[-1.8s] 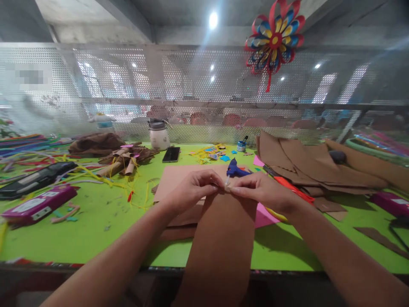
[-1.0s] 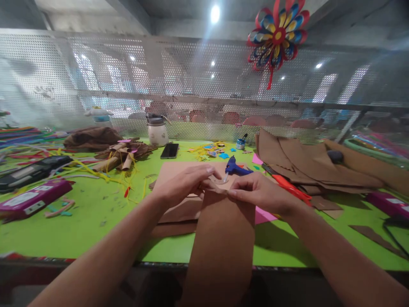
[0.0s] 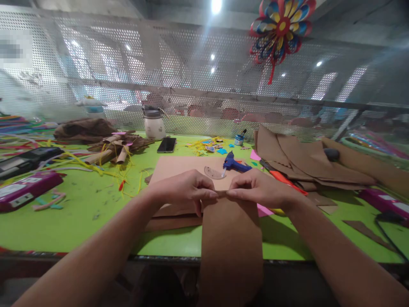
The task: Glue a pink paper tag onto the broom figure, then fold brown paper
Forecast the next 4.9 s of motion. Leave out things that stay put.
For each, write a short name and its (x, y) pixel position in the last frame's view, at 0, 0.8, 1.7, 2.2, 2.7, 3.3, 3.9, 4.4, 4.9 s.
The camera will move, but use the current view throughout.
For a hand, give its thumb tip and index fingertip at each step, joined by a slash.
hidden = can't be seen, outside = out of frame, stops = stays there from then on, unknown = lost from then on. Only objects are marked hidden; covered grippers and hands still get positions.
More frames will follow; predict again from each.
long brown paper strip: (231, 254) (234, 259) (231, 257) (223, 244) (217, 234) (226, 254) (214, 266) (234, 273) (235, 270)
left hand: (222, 198)/(212, 206) (221, 200)/(211, 203) (225, 199)/(212, 206) (220, 191)/(210, 200) (210, 186)/(208, 192) (218, 195)/(221, 197) (206, 195)/(206, 198) (201, 198)/(202, 200) (194, 198)/(198, 199)
right hand: (230, 196)/(235, 203) (226, 198)/(234, 205) (223, 200)/(229, 207) (225, 194)/(232, 200) (243, 170)/(232, 178) (226, 211)/(228, 221) (221, 195)/(221, 198) (222, 195)/(220, 199) (223, 197)/(223, 201)

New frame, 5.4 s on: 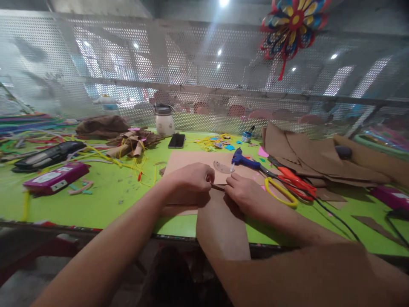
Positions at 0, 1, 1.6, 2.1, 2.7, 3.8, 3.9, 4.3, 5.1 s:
long brown paper strip: (233, 266) (229, 222) (242, 216) (244, 218) (244, 217) (279, 245) (276, 242) (261, 238) (229, 223)
left hand: (208, 188)/(212, 187) (225, 168)/(222, 175) (230, 170)/(231, 175) (229, 167)/(229, 172) (233, 166)/(226, 177) unknown
right hand: (230, 193)/(229, 196) (232, 170)/(233, 175) (238, 170)/(238, 170) (240, 166)/(239, 169) (241, 163)/(238, 166) (252, 148)/(250, 157) (248, 154)/(247, 162) (233, 160)/(234, 168) (229, 155)/(227, 160)

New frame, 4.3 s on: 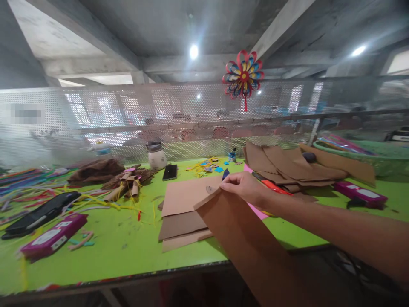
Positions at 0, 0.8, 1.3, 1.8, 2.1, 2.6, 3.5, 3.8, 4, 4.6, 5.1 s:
long brown paper strip: (252, 247) (227, 241) (232, 235) (227, 231) (230, 241) (228, 249) (232, 253) (231, 253) (234, 254) (233, 244) (224, 240)
right hand: (220, 186)/(223, 192) (218, 183)/(218, 186) (222, 187)/(223, 191) (222, 197)/(223, 201) (222, 199)/(224, 203) (225, 199)/(229, 205) (223, 201)/(227, 208) (226, 198)/(231, 204) (226, 197)/(232, 203) (230, 190)/(221, 183) (226, 198)/(226, 200)

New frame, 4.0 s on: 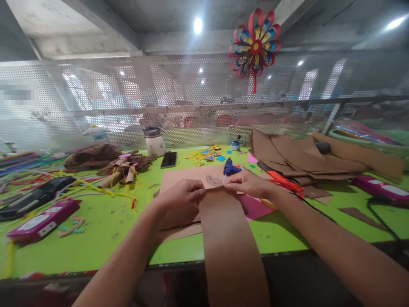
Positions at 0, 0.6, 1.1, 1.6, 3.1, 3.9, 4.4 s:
long brown paper strip: (231, 252) (232, 242) (221, 239) (238, 265) (223, 267) (225, 260) (224, 257)
left hand: (206, 193)/(200, 202) (207, 190)/(208, 196) (219, 197)/(224, 201) (206, 198)/(208, 202) (197, 209)/(199, 208) (212, 196)/(208, 206) (214, 193)/(214, 199)
right hand: (226, 188)/(232, 195) (231, 181)/(221, 173) (226, 191)/(225, 193) (220, 198)/(220, 200) (228, 203)/(230, 204) (224, 195)/(222, 202) (221, 191)/(224, 196)

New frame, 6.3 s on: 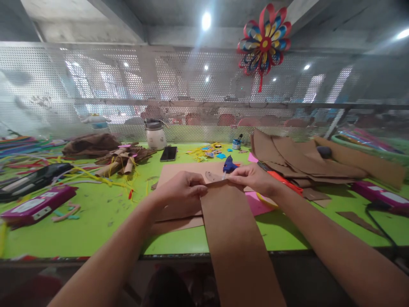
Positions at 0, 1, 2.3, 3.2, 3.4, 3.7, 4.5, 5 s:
long brown paper strip: (238, 247) (226, 241) (239, 254) (211, 264) (210, 266) (211, 264) (229, 250) (233, 245)
left hand: (205, 190)/(203, 195) (202, 180)/(200, 188) (205, 195)/(204, 202) (198, 202)/(197, 203) (197, 203)/(197, 203) (194, 201)/(197, 201) (211, 188)/(209, 198) (214, 187)/(215, 191)
right hand: (228, 179)/(234, 187) (234, 170)/(235, 178) (216, 198)/(216, 200) (228, 206)/(223, 206) (229, 207)/(226, 207) (228, 205)/(226, 207) (226, 185)/(219, 183) (222, 186)/(223, 188)

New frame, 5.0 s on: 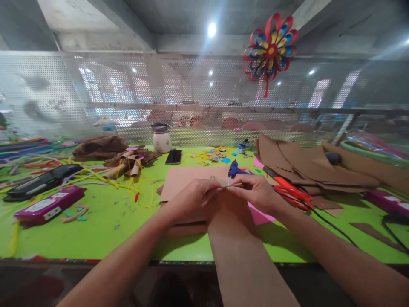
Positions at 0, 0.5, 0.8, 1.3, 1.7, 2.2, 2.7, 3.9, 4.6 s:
long brown paper strip: (242, 253) (240, 253) (243, 254) (249, 255) (248, 260) (240, 265) (246, 261) outside outside
left hand: (221, 192)/(222, 196) (218, 194)/(223, 196) (220, 194)/(221, 197) (216, 194)/(215, 201) (215, 198)/(211, 205) (210, 197)/(207, 204) (215, 191)/(209, 199) (204, 167)/(209, 175) (215, 208)/(213, 211)
right hand: (229, 191)/(230, 193) (232, 190)/(231, 194) (230, 192)/(228, 192) (233, 187)/(231, 188) (235, 188)/(234, 195) (232, 188)/(236, 196) (241, 176)/(233, 182) (229, 201)/(231, 198) (222, 208)/(219, 210)

